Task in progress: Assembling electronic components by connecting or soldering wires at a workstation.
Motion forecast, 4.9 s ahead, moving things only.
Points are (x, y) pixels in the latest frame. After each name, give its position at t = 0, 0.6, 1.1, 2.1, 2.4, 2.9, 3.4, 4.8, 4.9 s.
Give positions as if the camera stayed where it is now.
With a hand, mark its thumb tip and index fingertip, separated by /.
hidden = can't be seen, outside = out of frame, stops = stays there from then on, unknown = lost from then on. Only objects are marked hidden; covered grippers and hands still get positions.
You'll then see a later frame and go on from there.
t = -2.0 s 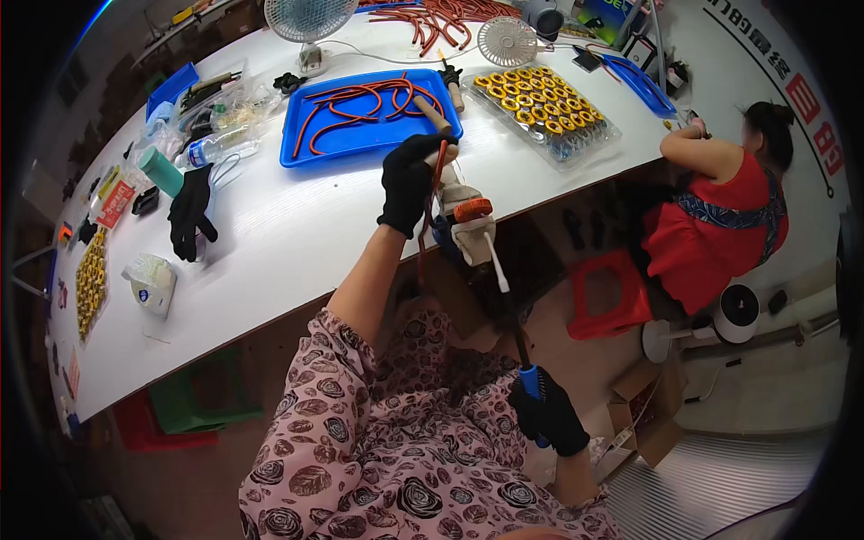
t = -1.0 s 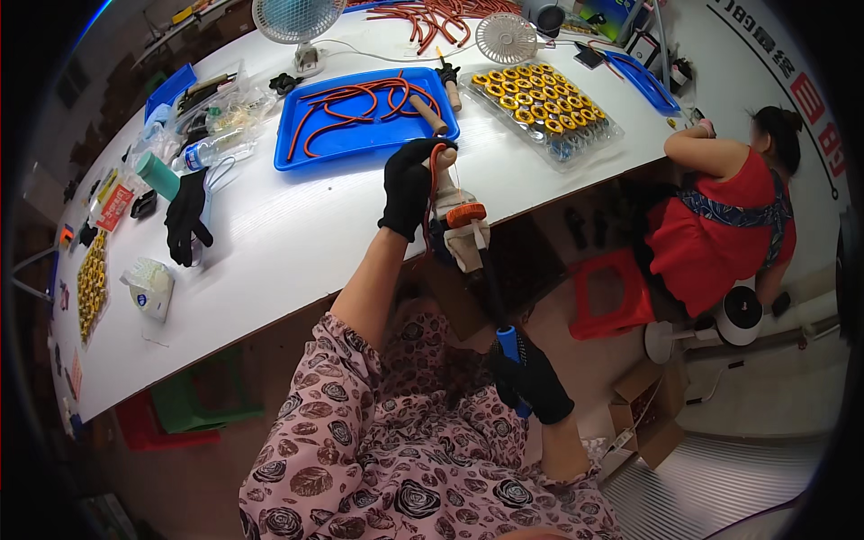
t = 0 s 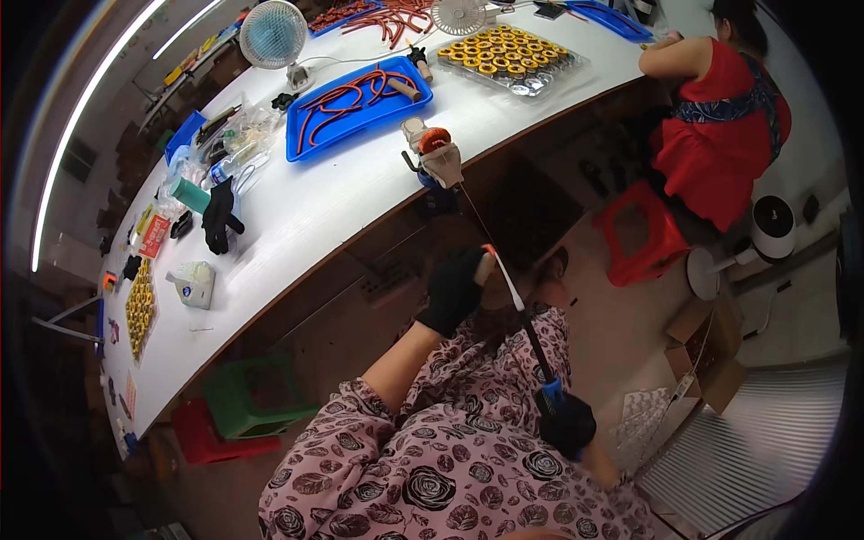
blue-handled hook tool: (544, 367) (592, 329) (543, 285) (517, 248) (504, 224) (571, 369) (610, 285) (575, 367) (569, 360)
red wire bundle: (490, 252) (436, 240) (376, 227) (400, 78) (423, 69) (514, 231) (398, 204) (552, 267) (534, 310)
left hand: (485, 264)/(483, 250) (476, 222)/(490, 203) (362, 98)/(360, 88) (396, 80)/(399, 78) (414, 84)/(414, 82) (454, 195)/(463, 173) (398, 132)/(397, 118) (460, 219)/(474, 198) (460, 217)/(471, 197)
right hand: (554, 410)/(557, 398) (580, 369)/(584, 367) (537, 330)/(543, 327) (515, 284)/(520, 281) (506, 263)/(510, 256) (574, 404)/(568, 406) (582, 329)/(590, 325) (576, 423)/(573, 412) (582, 415)/(578, 401)

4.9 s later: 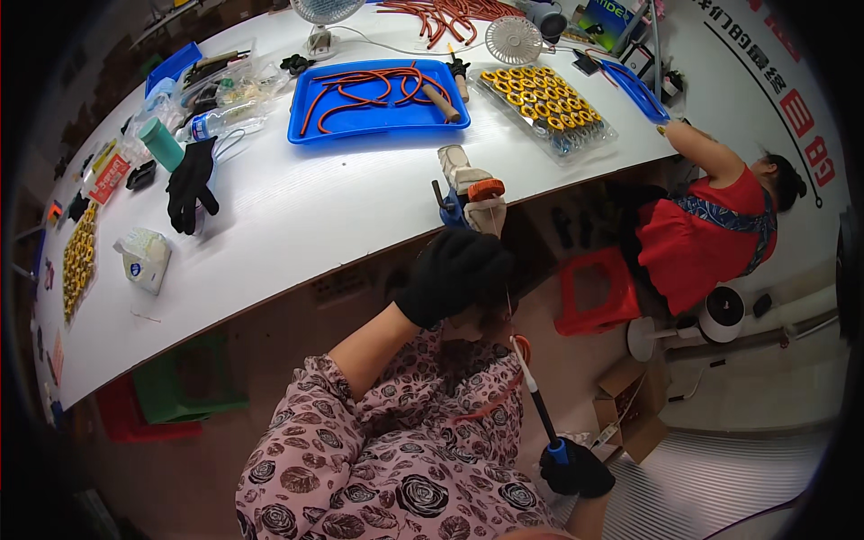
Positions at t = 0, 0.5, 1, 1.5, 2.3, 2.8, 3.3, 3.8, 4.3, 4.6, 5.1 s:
blue-handled hook tool: (545, 418) (543, 329) (523, 283) (544, 405) (539, 335) (527, 302) (528, 328) (610, 383) (537, 313) (537, 288) (539, 411)
red wire bundle: (518, 367) (436, 228) (414, 170) (526, 252) (359, 92) (406, 102) (430, 124) (517, 345) (427, 149) (433, 142) (527, 249)
left hand: (482, 272)/(503, 257) (457, 139)/(456, 124) (460, 139)/(453, 132) (456, 215)/(465, 194) (429, 106)/(429, 97) (463, 118)/(465, 120) (464, 156)/(464, 145) (487, 276)/(514, 255) (454, 114)/(457, 110) (471, 121)/(474, 117) (459, 231)/(483, 208)
right hand: (553, 467)/(548, 454) (531, 366)/(539, 363) (521, 321)/(522, 314) (537, 439)/(539, 434) (529, 375)/(533, 374) (520, 341)/(523, 337) (520, 375)/(525, 363) (575, 428)/(577, 419) (531, 354)/(535, 351) (531, 328)/(538, 322) (528, 453)/(532, 447)

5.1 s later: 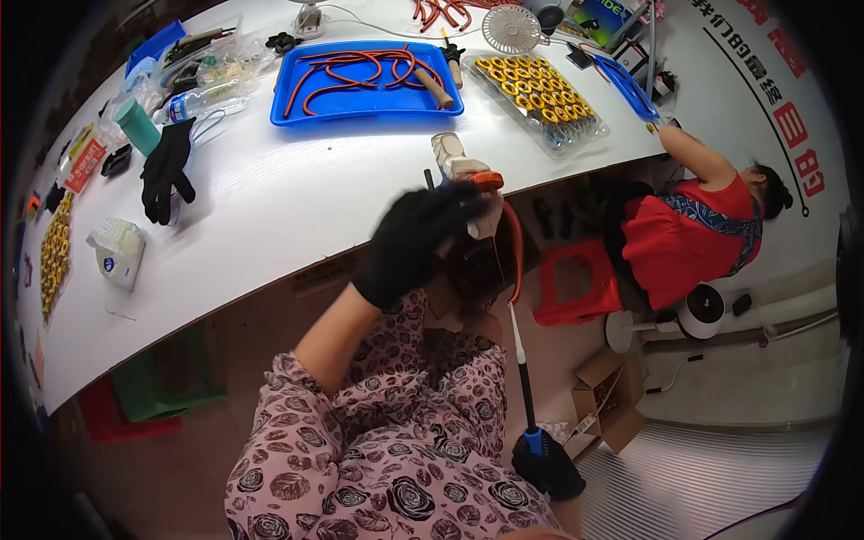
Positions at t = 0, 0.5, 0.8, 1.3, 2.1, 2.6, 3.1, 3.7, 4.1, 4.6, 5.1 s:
blue-handled hook tool: (528, 408) (588, 347) (527, 311) (511, 378) (518, 347) (555, 382) (562, 339) (528, 294) (525, 294) (527, 280) (524, 274)
red wire bundle: (517, 243) (440, 212) (397, 128) (398, 106) (462, 158) (554, 294) (454, 250) (392, 85) (377, 74) (357, 95) (425, 86)
left hand: (452, 225)/(479, 202) (427, 176)/(426, 150) (453, 113)/(455, 104) (462, 122)/(462, 113) (451, 153)/(451, 130) (489, 287)/(520, 264) (403, 153)/(406, 139) (429, 103)/(429, 98) (428, 87)/(428, 80) (420, 104)/(420, 96) (475, 107)/(475, 103)
right hand: (517, 450)/(521, 444) (558, 384)/(562, 382) (520, 352)/(523, 349) (508, 418)/(511, 409) (508, 391)/(516, 380) (535, 422)/(536, 416) (538, 376)/(541, 374) (523, 334)/(528, 330) (519, 332)/(523, 329) (520, 320)/(524, 312) (522, 315)/(526, 307)

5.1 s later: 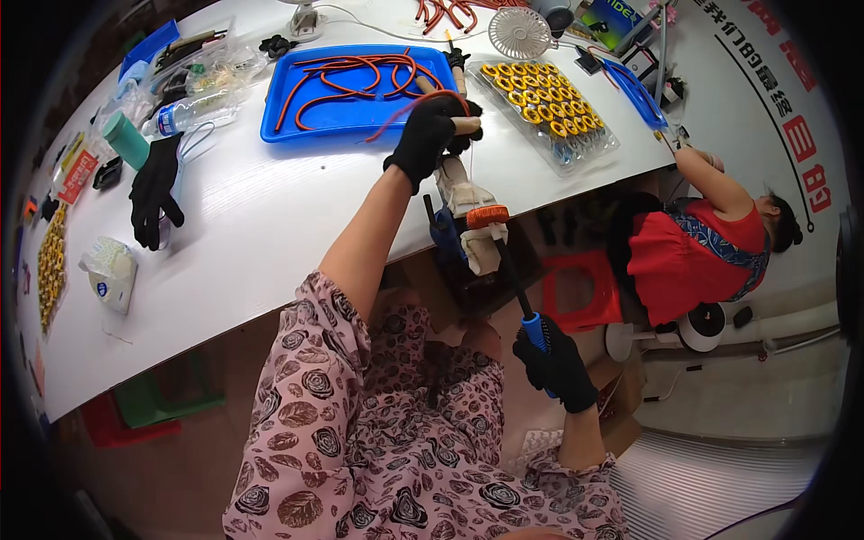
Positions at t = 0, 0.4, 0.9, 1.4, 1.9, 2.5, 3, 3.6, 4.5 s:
blue-handled hook tool: (524, 302) (523, 383) (610, 408) (541, 344) (539, 326) (508, 412) (640, 399) (555, 350) (538, 299)
red wire bundle: (424, 99) (477, 189) (526, 380) (368, 144) (427, 96) (511, 277) (537, 319) (453, 93) (401, 105)
left hand: (478, 123)/(479, 118) (416, 164)/(419, 143) (487, 327)/(515, 307) (426, 103)/(439, 96) (469, 117)/(475, 115) (457, 271)/(474, 235) (483, 313)/(509, 294) (425, 111)/(431, 104) (476, 117)/(480, 124)
right hand: (521, 345)/(525, 335) (515, 427)/(519, 421) (561, 443)/(565, 438) (533, 386)/(540, 380) (534, 369)/(544, 357) (504, 452)/(513, 439) (588, 422)/(593, 417) (543, 394)/(549, 389) (534, 342)/(537, 330)

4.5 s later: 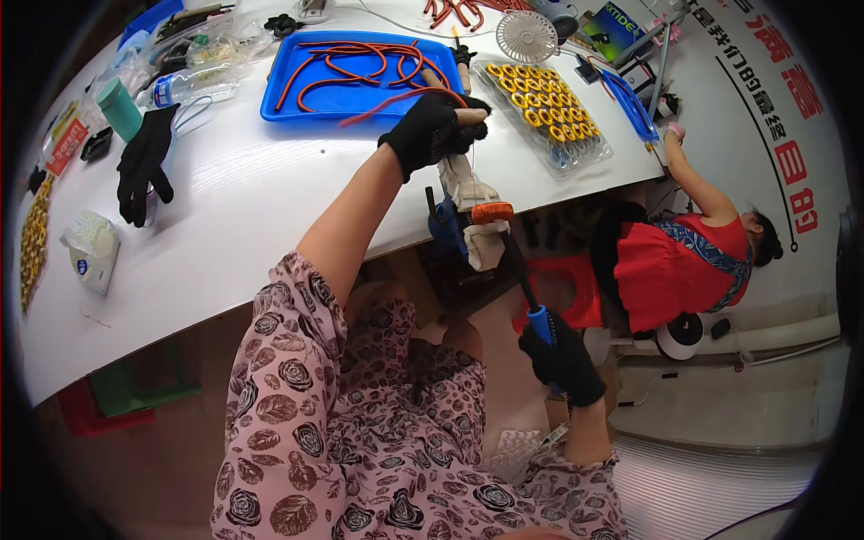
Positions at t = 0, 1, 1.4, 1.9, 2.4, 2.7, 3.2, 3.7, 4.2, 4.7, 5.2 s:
blue-handled hook tool: (531, 297) (626, 409) (534, 355) (532, 344) (540, 341) (526, 300) (533, 354) (535, 312) (533, 419) (563, 416) (604, 444)
red wire bundle: (408, 94) (565, 353) (364, 164) (299, 155) (368, 93) (396, 85) (431, 87) (432, 86) (526, 271) (563, 333) (555, 255)
left hand: (483, 113)/(484, 120) (489, 319)/(524, 302) (416, 106)/(425, 107) (350, 202)/(358, 192) (445, 116)/(450, 117) (473, 108)/(473, 115) (480, 115)/(474, 121) (480, 127)/(476, 129) (483, 293)/(521, 273) (500, 300)/(526, 287) (499, 309)/(523, 295)
right hand: (527, 340)/(529, 328) (572, 433)/(579, 426) (526, 399)/(530, 392) (526, 388)/(531, 381) (531, 384)/(535, 375) (520, 342)/(522, 333) (527, 397)/(534, 384) (533, 354)/(538, 346) (522, 459)/(525, 453) (534, 460)/(541, 456) (572, 491)/(563, 483)

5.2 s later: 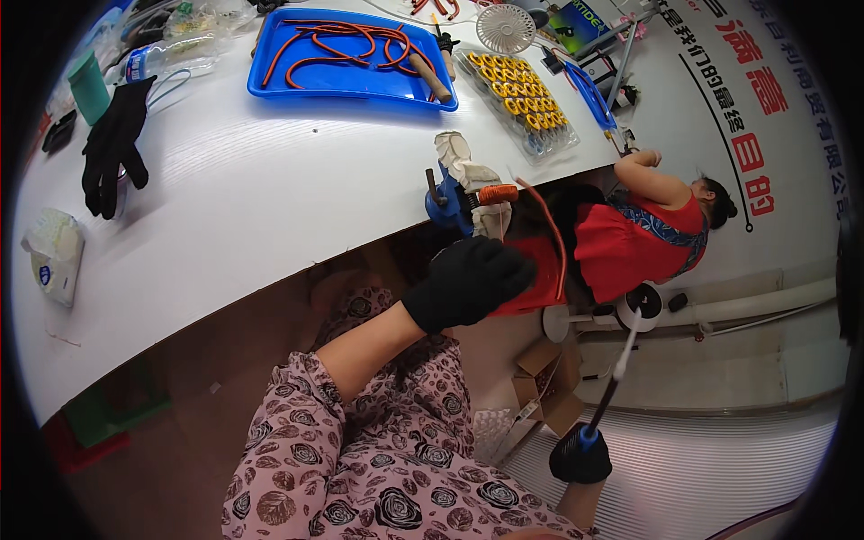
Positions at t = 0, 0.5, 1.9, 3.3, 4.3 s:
blue-handled hook tool: (603, 405) (543, 353) (608, 352) (524, 320) (517, 297)
red wire bundle: (555, 232) (406, 74) (376, 195) (336, 250) (415, 81)
left hand: (504, 285)/(528, 270) (434, 95)/(439, 89) (436, 125)/(435, 108) (384, 179)/(380, 163) (488, 109)/(488, 106)
right hand: (582, 452)/(571, 447) (530, 398)/(534, 390) (573, 383)/(582, 378) (517, 366)/(519, 358) (510, 338)/(513, 331)

